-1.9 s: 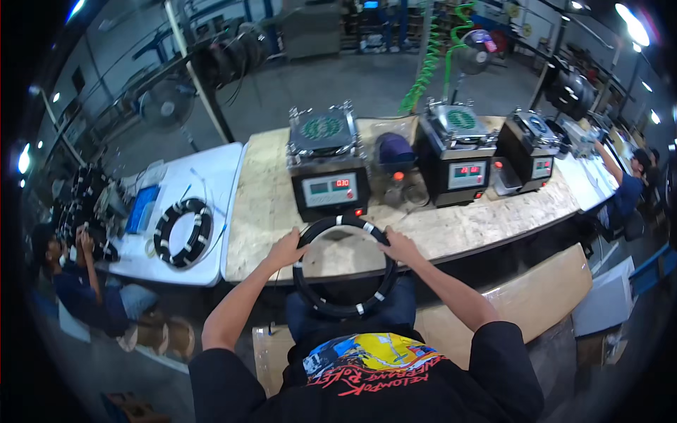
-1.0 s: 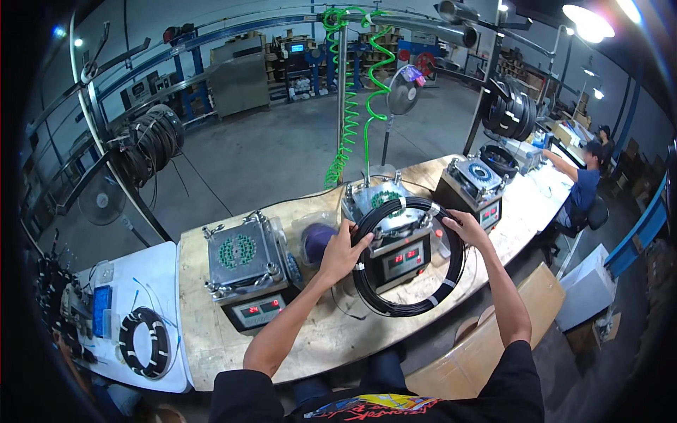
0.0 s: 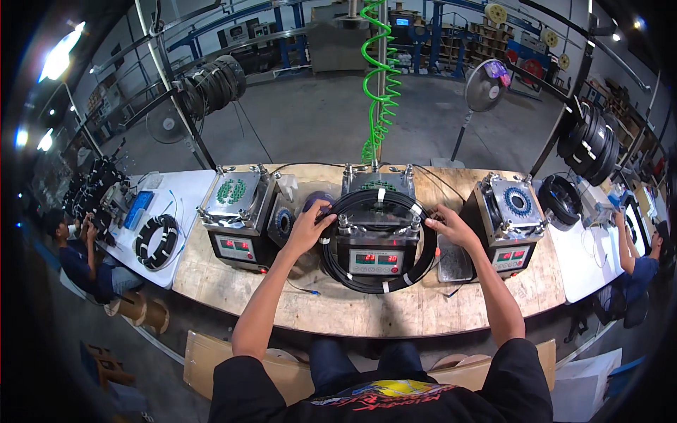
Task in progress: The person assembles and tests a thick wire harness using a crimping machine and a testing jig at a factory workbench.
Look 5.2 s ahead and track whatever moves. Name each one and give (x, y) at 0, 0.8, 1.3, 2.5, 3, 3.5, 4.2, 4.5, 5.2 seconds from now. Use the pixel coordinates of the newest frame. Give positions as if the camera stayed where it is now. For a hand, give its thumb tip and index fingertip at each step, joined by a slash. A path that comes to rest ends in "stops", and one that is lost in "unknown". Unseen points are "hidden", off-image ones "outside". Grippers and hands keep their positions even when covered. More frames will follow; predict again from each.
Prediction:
left hand: (334, 216)/(328, 206) (337, 253)/(341, 259) (371, 286)/(377, 288) (319, 185)/(320, 174) (329, 168)/(334, 169) (347, 165)/(356, 163) (370, 170)/(366, 169) stops
right hand: (426, 222)/(429, 218) (451, 272)/(444, 279) (393, 280)/(391, 273) (434, 171)/(430, 168) (422, 161)/(416, 157) (410, 160)/(405, 157) (393, 178)/(396, 175) (402, 180)/(403, 181) (390, 180)/(388, 178)

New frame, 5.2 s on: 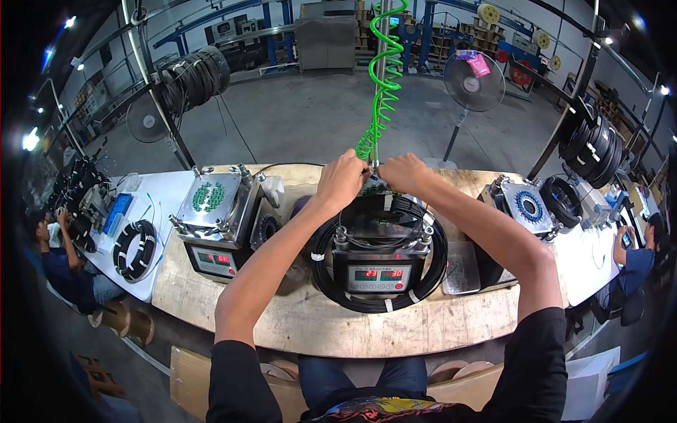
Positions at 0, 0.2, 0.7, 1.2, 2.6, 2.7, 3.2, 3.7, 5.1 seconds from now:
left hand: (366, 176)/(365, 169) (365, 176)/(364, 173) (368, 177)/(367, 178) (372, 175)/(372, 174) (362, 186)/(378, 179) (365, 181)/(378, 177) (360, 179)/(377, 173) (371, 166)/(373, 163) (331, 155)/(329, 155)
right hand: (392, 183)/(389, 180) (397, 181)/(390, 175) (394, 183)/(396, 180) (405, 172)/(406, 185) (408, 160)/(413, 168) (412, 161)/(412, 167) (417, 164)/(415, 160) (433, 163)/(437, 159) (445, 230)/(441, 216)

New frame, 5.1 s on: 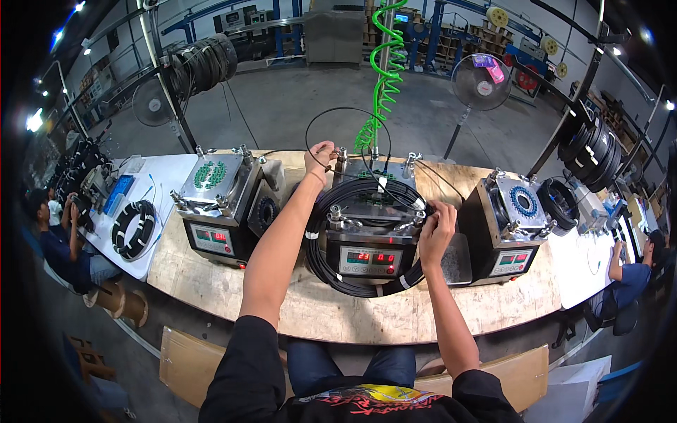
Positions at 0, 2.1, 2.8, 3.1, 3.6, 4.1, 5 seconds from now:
left hand: (332, 142)/(331, 142) (321, 219)/(312, 211) (326, 213)/(316, 199) (327, 212)/(316, 198) (327, 213)/(315, 201) (330, 210)/(316, 197) (330, 214)/(314, 206)
right hand: (438, 218)/(435, 204) (396, 225)/(426, 203) (432, 235)/(439, 224) (435, 227)/(438, 222) (428, 231)/(448, 211) (389, 267)/(395, 240) (427, 241)/(439, 232)

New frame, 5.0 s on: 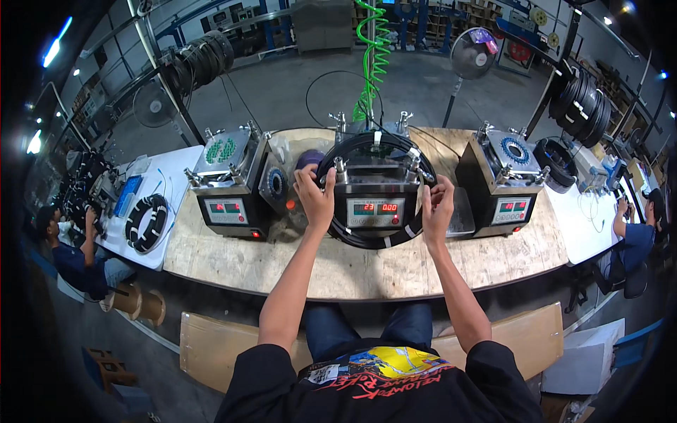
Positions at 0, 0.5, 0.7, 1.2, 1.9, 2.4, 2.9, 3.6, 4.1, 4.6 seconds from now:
left hand: (332, 170)/(318, 166) (332, 177)/(324, 183) (315, 163)/(315, 179) (332, 112)/(333, 122) (313, 146)/(324, 150) (321, 139)/(325, 146) (329, 126)/(330, 129) (335, 131)/(333, 120) (315, 166)/(327, 187) (314, 170)/(324, 183)
right hand: (425, 189)/(434, 180) (425, 176)/(430, 179) (435, 164)/(433, 173) (411, 111)/(406, 119) (430, 142)/(417, 150) (432, 140)/(426, 143) (426, 123)/(423, 122) (420, 123)/(416, 121) (441, 159)/(434, 176) (440, 163)/(439, 160)

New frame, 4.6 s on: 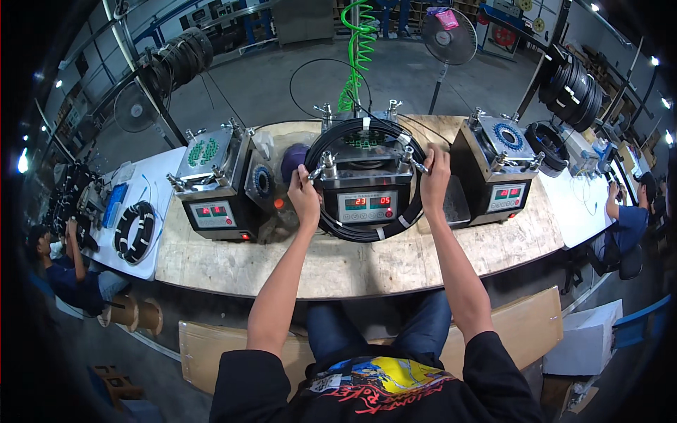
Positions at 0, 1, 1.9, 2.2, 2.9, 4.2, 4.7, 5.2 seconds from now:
left hand: (302, 167)/(313, 179) (304, 183)/(302, 177) unknown
right hand: (433, 153)/(431, 150) (431, 197)/(432, 188) (429, 192)/(430, 185) (436, 186)/(434, 178) (428, 140)/(423, 163) (428, 137)/(423, 159) (422, 130)/(417, 152) (423, 139)/(421, 156)

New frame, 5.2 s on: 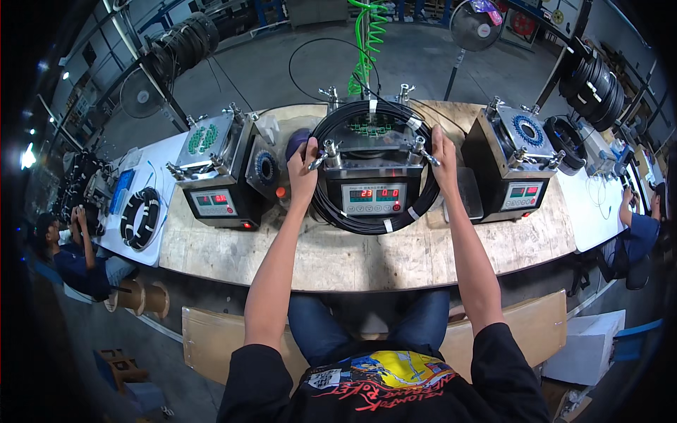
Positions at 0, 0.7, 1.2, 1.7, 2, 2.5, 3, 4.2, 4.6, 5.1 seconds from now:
left hand: (314, 139)/(317, 153) (313, 149)/(319, 157) (321, 159)/(316, 163) (319, 158)/(315, 166) (322, 160)/(316, 162) (323, 111)/(328, 112) (327, 114)/(325, 109) (323, 86)/(328, 97) (318, 89)/(326, 90) (327, 102)/(322, 101)
right hand: (437, 129)/(434, 146) (446, 140)/(435, 150) (427, 155)/(431, 155) (428, 154)/(432, 158) (429, 153)/(433, 156) (420, 103)/(420, 103) (416, 104)/(415, 99) (414, 86)/(411, 96) (410, 85)/(409, 97) (411, 96)/(411, 91)

